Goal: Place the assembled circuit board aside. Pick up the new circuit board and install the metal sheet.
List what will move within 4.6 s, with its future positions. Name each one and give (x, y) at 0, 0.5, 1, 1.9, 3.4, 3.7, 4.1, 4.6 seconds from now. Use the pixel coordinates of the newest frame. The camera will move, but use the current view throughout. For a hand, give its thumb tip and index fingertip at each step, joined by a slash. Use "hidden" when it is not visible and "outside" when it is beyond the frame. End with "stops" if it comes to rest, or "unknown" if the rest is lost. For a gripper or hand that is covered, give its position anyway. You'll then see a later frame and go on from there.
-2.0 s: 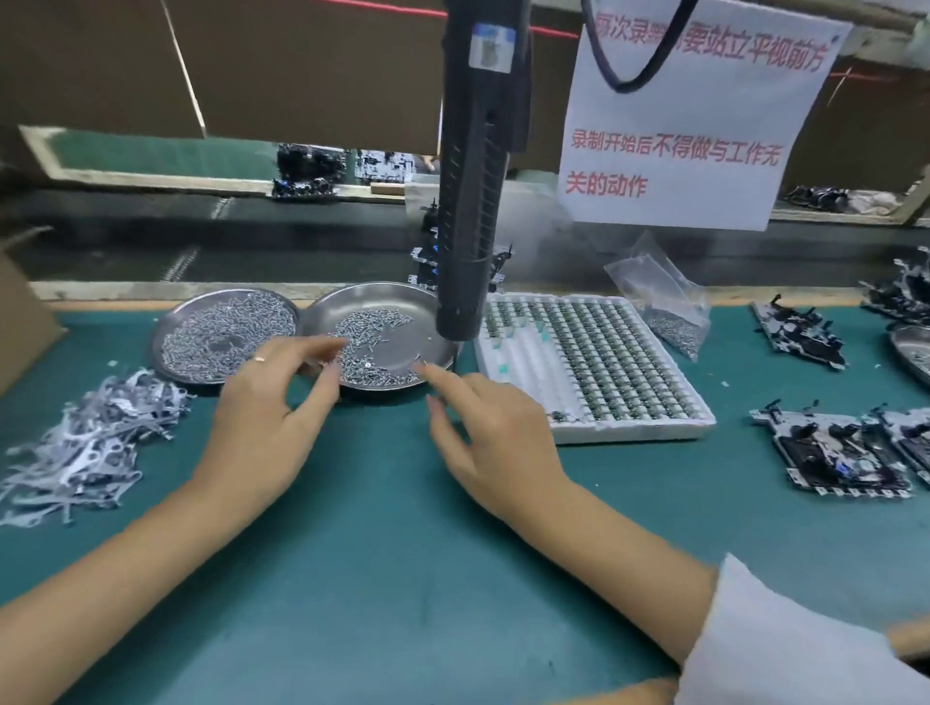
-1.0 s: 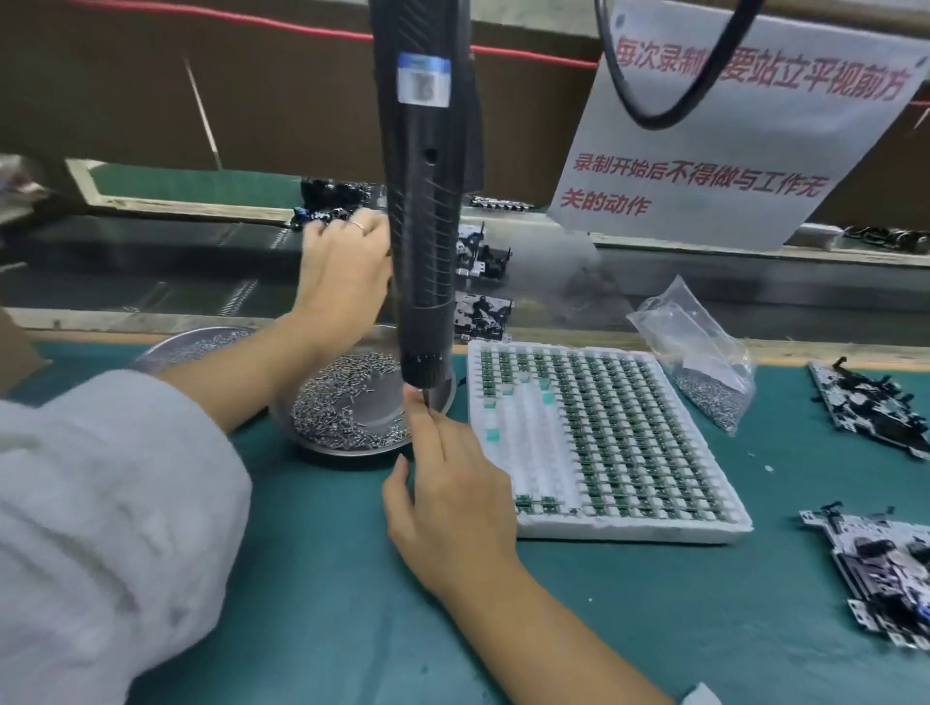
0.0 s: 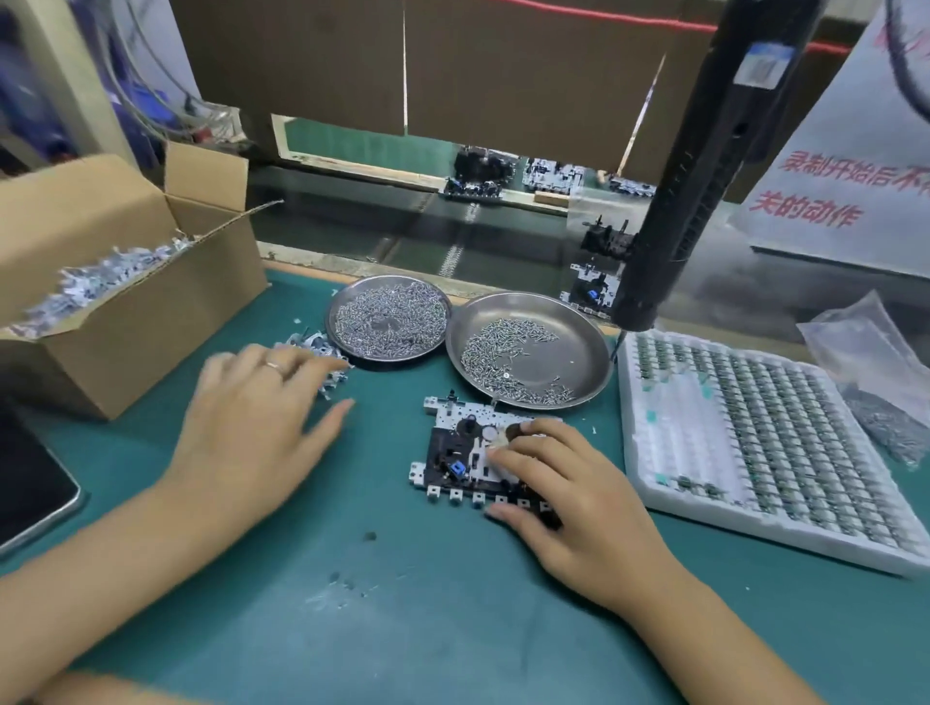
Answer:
small flat metal sheet: hidden hidden (269, 356) (517, 441) (492, 468) stops
left hand: (345, 397)/(326, 375) (311, 385)/(305, 373) (256, 361)/(285, 329) (517, 456)/(520, 419) (493, 462)/(493, 432) (493, 470)/(502, 436) (506, 470)/(514, 426) (389, 325)/(388, 311)
right hand: (490, 494)/(491, 450) (496, 499)/(499, 465) (495, 500)/(498, 467) (530, 439)/(530, 410) (515, 469)/(501, 450) (500, 485)/(494, 455) (538, 444)/(522, 430) (537, 442)/(519, 427)

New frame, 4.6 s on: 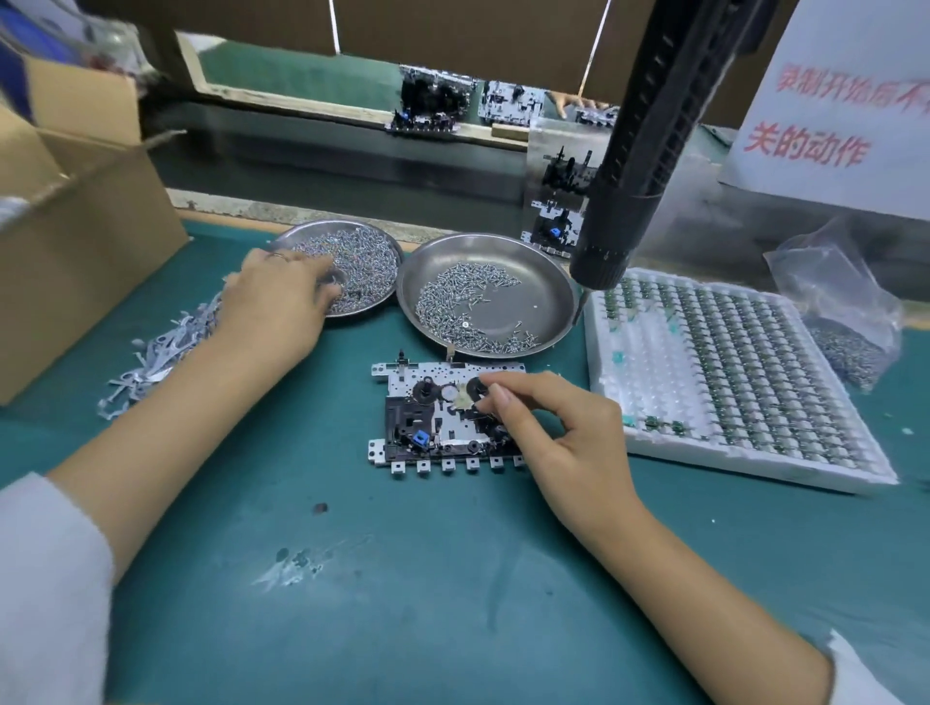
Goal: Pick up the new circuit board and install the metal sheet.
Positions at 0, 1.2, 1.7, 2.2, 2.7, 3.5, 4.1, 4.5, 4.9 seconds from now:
left hand: (333, 278)/(331, 262) (416, 324)/(414, 312) (455, 360)/(434, 320) (457, 349)/(455, 300) (457, 356)/(476, 320) (314, 259)/(310, 244) (456, 350)/(464, 332) (373, 287)/(387, 314) (425, 325)/(427, 304)
right hand: (498, 392)/(478, 378) (489, 339)/(475, 320) (451, 352)/(442, 343) (460, 345)/(451, 348) (461, 354)/(461, 373) (499, 330)/(495, 351) (464, 338)/(455, 361) (461, 337)/(465, 321) (477, 314)/(475, 287)

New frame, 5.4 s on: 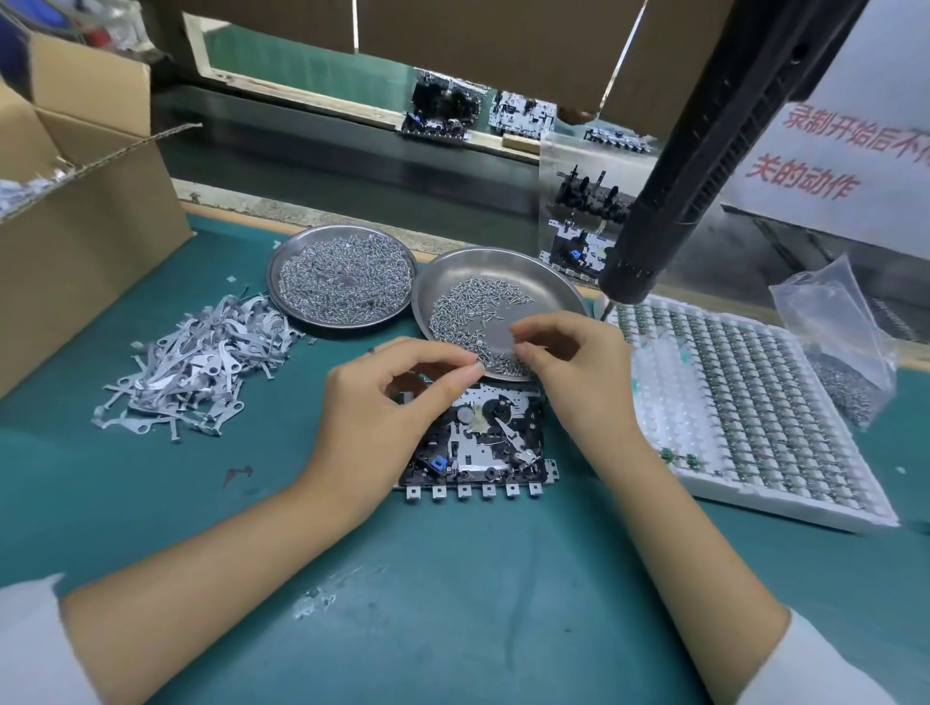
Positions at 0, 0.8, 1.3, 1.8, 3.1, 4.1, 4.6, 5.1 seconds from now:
small green and silver component: hidden hidden hidden hidden (631, 340) (521, 395) (512, 400) (506, 420)
left hand: (481, 369)/(481, 358) (486, 376)/(482, 356) (488, 377)/(483, 359) (482, 371)/(480, 344) (466, 357)/(465, 335) (509, 407)/(511, 376) (508, 411)/(512, 389) (516, 422)/(514, 359)
right hand: (514, 344)/(505, 327) (491, 370)/(492, 348) (492, 366)/(493, 348) (485, 359)/(487, 343) (648, 340)/(611, 322) (518, 415)/(525, 376) (516, 414)/(514, 387) (507, 425)/(503, 406)

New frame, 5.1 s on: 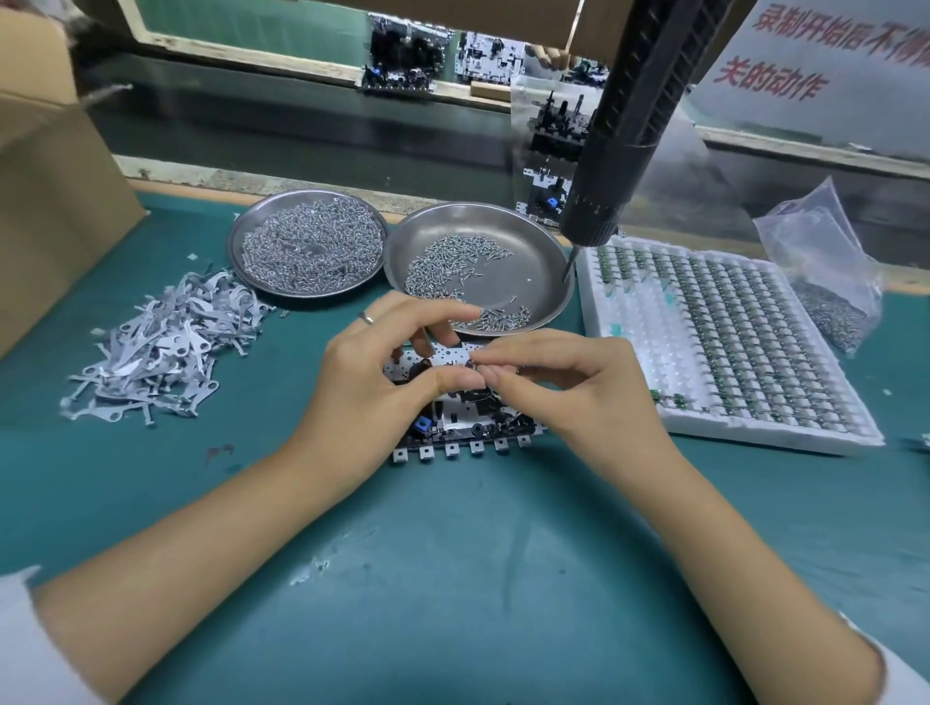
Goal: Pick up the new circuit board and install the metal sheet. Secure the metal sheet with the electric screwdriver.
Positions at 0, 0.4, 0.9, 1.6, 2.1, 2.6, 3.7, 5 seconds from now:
black electric screwdriver: (651, 58) (651, 58) (651, 58) (651, 58) outside (634, 108) (611, 154) (629, 157)
small green and silver component: (478, 369) (461, 396) (450, 421) (465, 414) stops
left hand: (488, 371)/(482, 305) (435, 320)/(452, 298) (441, 386)/(454, 367) (462, 437)/(472, 395) (468, 440)/(479, 407) (468, 439)/(477, 407) (464, 436)/(465, 409) (465, 436)/(476, 405)
right hand: (481, 376)/(473, 354) (465, 414)/(456, 399) (462, 429)/(450, 422) (491, 388)/(478, 363) (611, 5)/outside (537, 143)/(561, 162) (508, 183)/(540, 202) (529, 178)/(561, 192)

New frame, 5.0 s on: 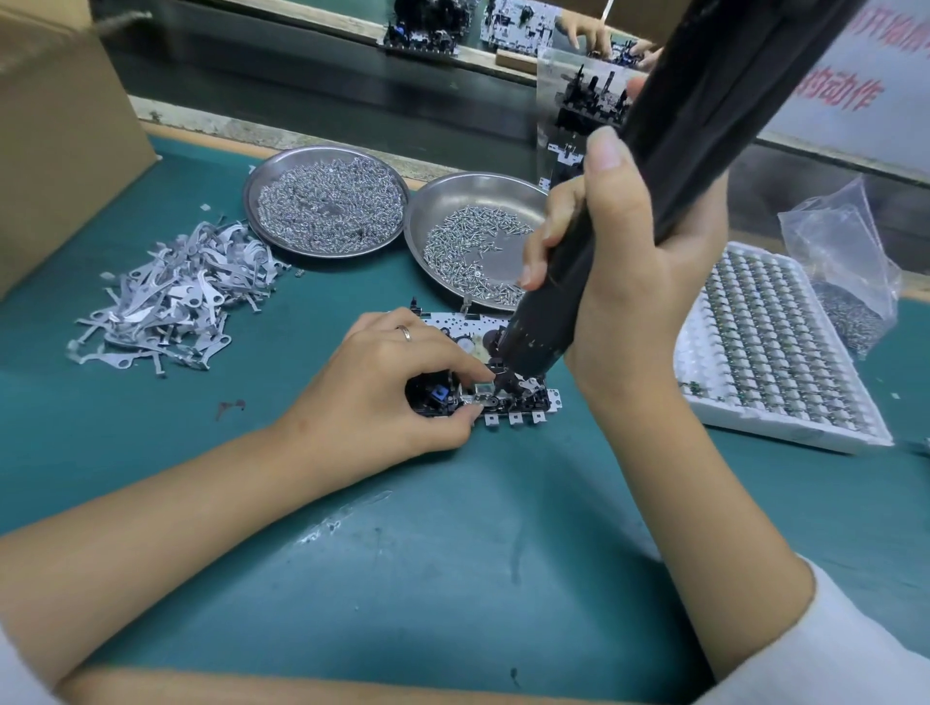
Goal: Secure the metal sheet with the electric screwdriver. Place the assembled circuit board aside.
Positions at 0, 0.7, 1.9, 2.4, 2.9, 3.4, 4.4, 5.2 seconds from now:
black and silver circuit board mechanism: (475, 369) (475, 369) (475, 369) (472, 382) (482, 408) outside outside outside
black and silver circuit board mechanism: (567, 164) (567, 164) (567, 164) (567, 164) (567, 164) (567, 164) (567, 164) (570, 61)
black electric screwdriver: (683, 124) outside stops
left hand: (479, 408)/(493, 377) (482, 405)/(489, 373) (485, 402)/(490, 378) (390, 274)/(411, 272) (439, 312)/(449, 309) (459, 336)/(467, 328) (540, 164)/(544, 151) (467, 84)/(506, 38)
right hand: (583, 134)/(612, 154) (552, 320)/(547, 308) (524, 337)/(518, 328) (398, 418)/(403, 347) (410, 413)/(480, 306) (864, 490)/outside (532, 329)/(538, 281) (558, 318)/(570, 250)

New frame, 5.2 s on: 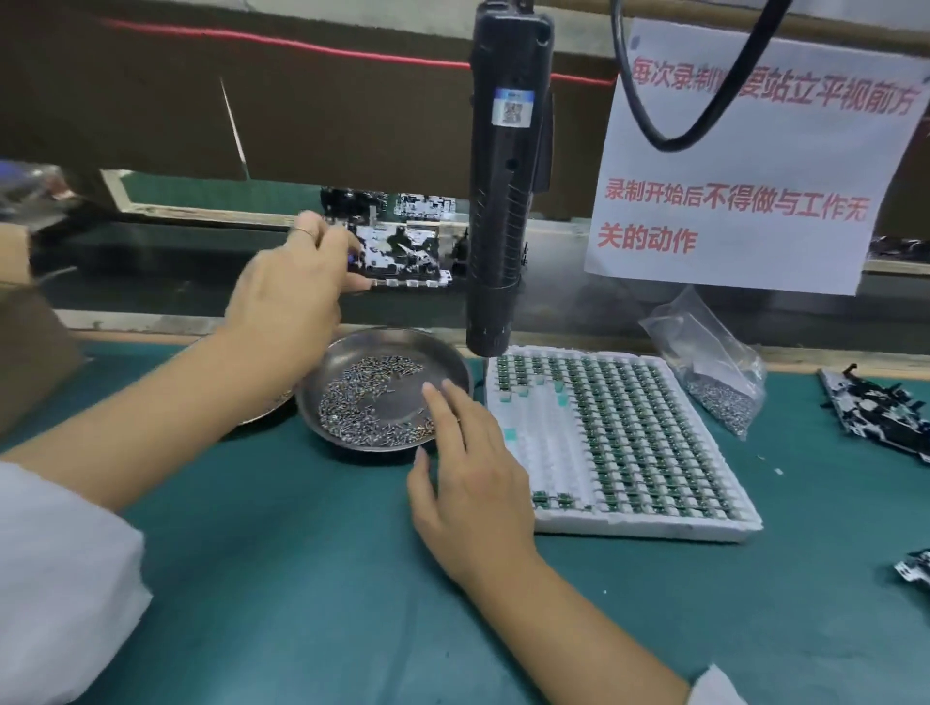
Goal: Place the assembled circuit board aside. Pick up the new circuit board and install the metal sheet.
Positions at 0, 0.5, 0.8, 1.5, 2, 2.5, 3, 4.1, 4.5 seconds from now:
black and silver circuit board mechanism: (395, 256) (345, 550) (333, 535) (335, 524) stops
small flat metal sheet: hidden hidden hidden (291, 473) (349, 485) (343, 500) (349, 529) stops
left hand: (324, 280)/(350, 244) (302, 613)/(293, 572) (187, 461)/(171, 451) (283, 473)/(281, 432) (342, 494)/(344, 462) (333, 512)/(334, 493) (346, 529)/(344, 505) (350, 536)/(352, 500) (251, 392)/(261, 370)
right hand: (423, 453)/(427, 392) (380, 497)/(377, 435) (332, 581)/(324, 513) (352, 502)/(332, 463) (363, 497)/(353, 481) (380, 501)/(369, 485) (391, 520)/(358, 519) (383, 513)/(365, 503) (399, 484)/(376, 469)

